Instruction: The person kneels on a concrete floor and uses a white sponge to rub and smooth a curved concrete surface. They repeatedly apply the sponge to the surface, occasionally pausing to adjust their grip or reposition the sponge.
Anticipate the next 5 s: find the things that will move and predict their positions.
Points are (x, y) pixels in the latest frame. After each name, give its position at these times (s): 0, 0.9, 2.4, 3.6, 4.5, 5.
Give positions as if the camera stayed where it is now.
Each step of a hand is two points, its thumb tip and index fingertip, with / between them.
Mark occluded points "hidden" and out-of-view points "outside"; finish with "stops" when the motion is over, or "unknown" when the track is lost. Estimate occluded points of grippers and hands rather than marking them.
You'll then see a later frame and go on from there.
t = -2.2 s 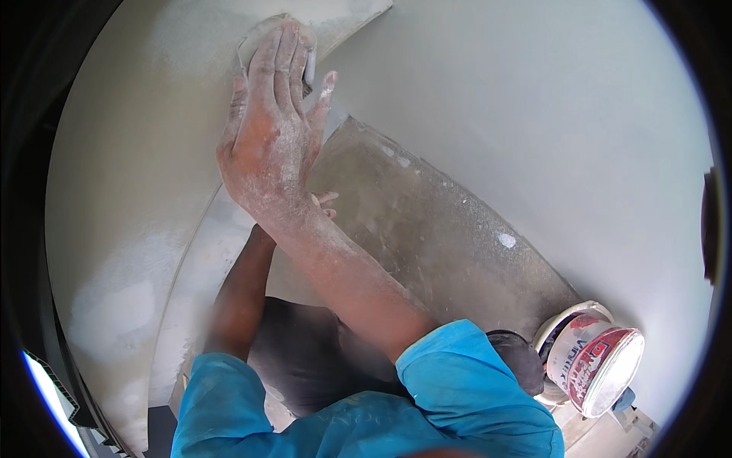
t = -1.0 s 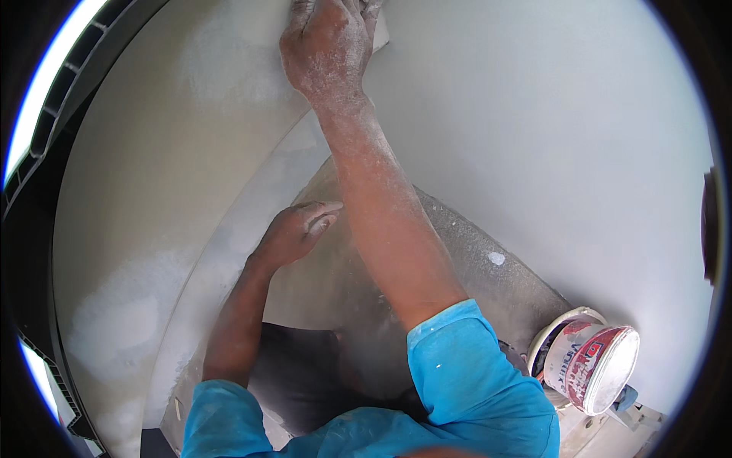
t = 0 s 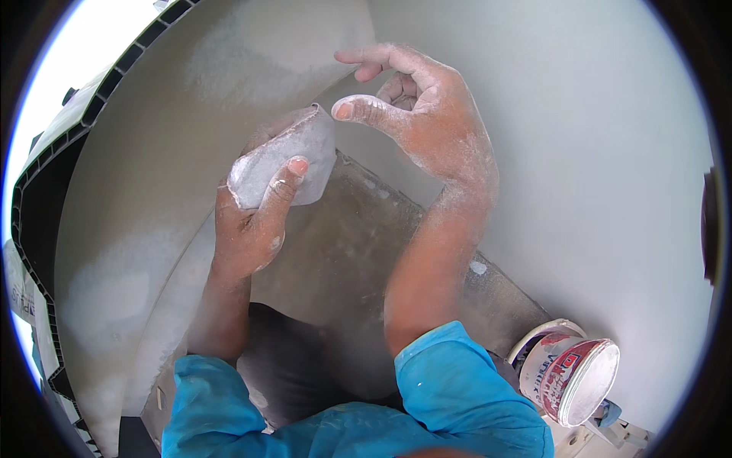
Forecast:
white folded sanding pad (sponge): (284, 160) (326, 6) outside (282, 57) (288, 73) (291, 81)
left hand: (299, 167)/(292, 110) (294, 24)/outside (250, 34)/(277, 9) (306, 55)/(316, 6) outside (288, 94)/(318, 70)
right hand: (338, 112)/(350, 77) (456, 18)/outside (383, 65)/(360, 37) (279, 182)/(248, 162) (239, 237)/(206, 216) (242, 270)/(220, 261)

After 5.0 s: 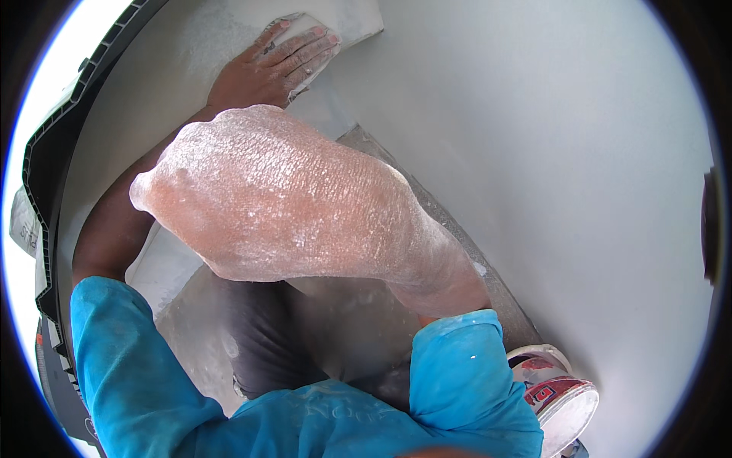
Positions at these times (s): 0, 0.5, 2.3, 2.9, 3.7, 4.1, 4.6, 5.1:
white folded sanding pad (sponge): (297, 52) (309, 15) outside outside outside outside outside (274, 142)
left hand: (293, 64)/(326, 43) (316, 6)/outside outside outside outside outside outside (299, 154)/(300, 141)
right hand: (198, 217)/(183, 206) (188, 226)/(167, 203) (192, 237)/(164, 208) (191, 258)/(162, 222) (172, 266)/(153, 238) (180, 261)/(163, 236) (178, 261)/(158, 237) (249, 121)/(256, 69)

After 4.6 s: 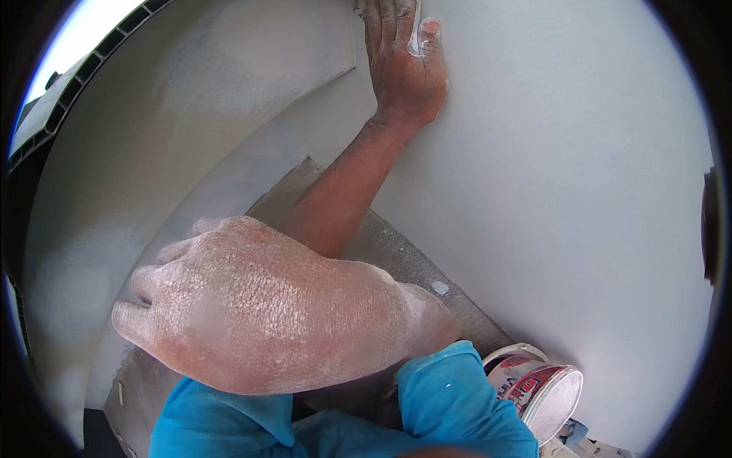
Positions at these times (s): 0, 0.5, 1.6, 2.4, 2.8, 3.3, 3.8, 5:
white folded sanding pad (sponge): (413, 25) (263, 183) (541, 113) (280, 94) (348, 86) (265, 110) (351, 94) (182, 156)
left hand: (460, 32)/outside (291, 196)/(289, 181) (290, 100)/(305, 38) (259, 241)/(260, 221) (247, 260)/(245, 241) (246, 251)/(248, 231) (255, 250)/(259, 229) (230, 215)/(231, 203)
right hand: (191, 325)/(163, 299) (261, 168)/(271, 110) (541, 62)/(579, 56) (258, 103)/(284, 65) (265, 98)/(304, 60) (244, 118)/(278, 78) (305, 86)/(340, 50) (169, 188)/(152, 164)

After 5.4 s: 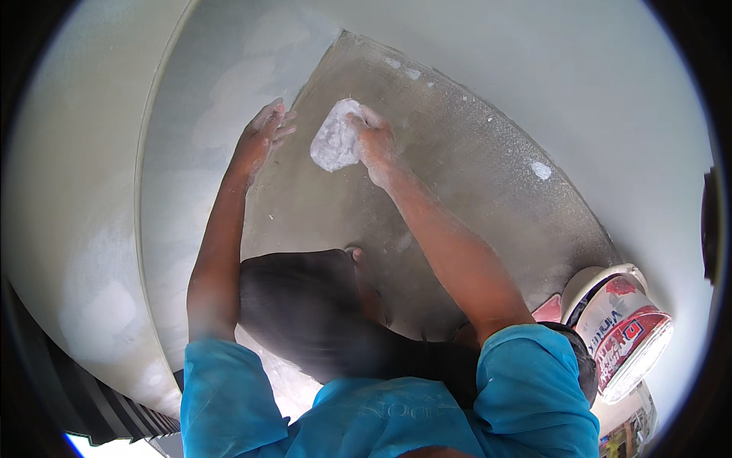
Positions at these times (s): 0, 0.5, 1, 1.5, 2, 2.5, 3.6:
white folded sanding pad (sponge): (336, 136) (318, 139) (290, 137) (285, 125) (289, 129) (350, 101) (444, 149)
left hand: (289, 109)/(281, 104) (315, 123)/(311, 116) (280, 125)/(286, 122) (275, 131)/(280, 126) (280, 129)/(288, 127) (267, 71)/(237, 58) (214, 21)/(190, 8)
right hand: (347, 115)/(345, 110) (321, 114)/(316, 120) (288, 119)/(279, 120) (276, 124)/(275, 112) (269, 136)/(283, 108) (349, 131)/(342, 103) (437, 162)/(430, 142)

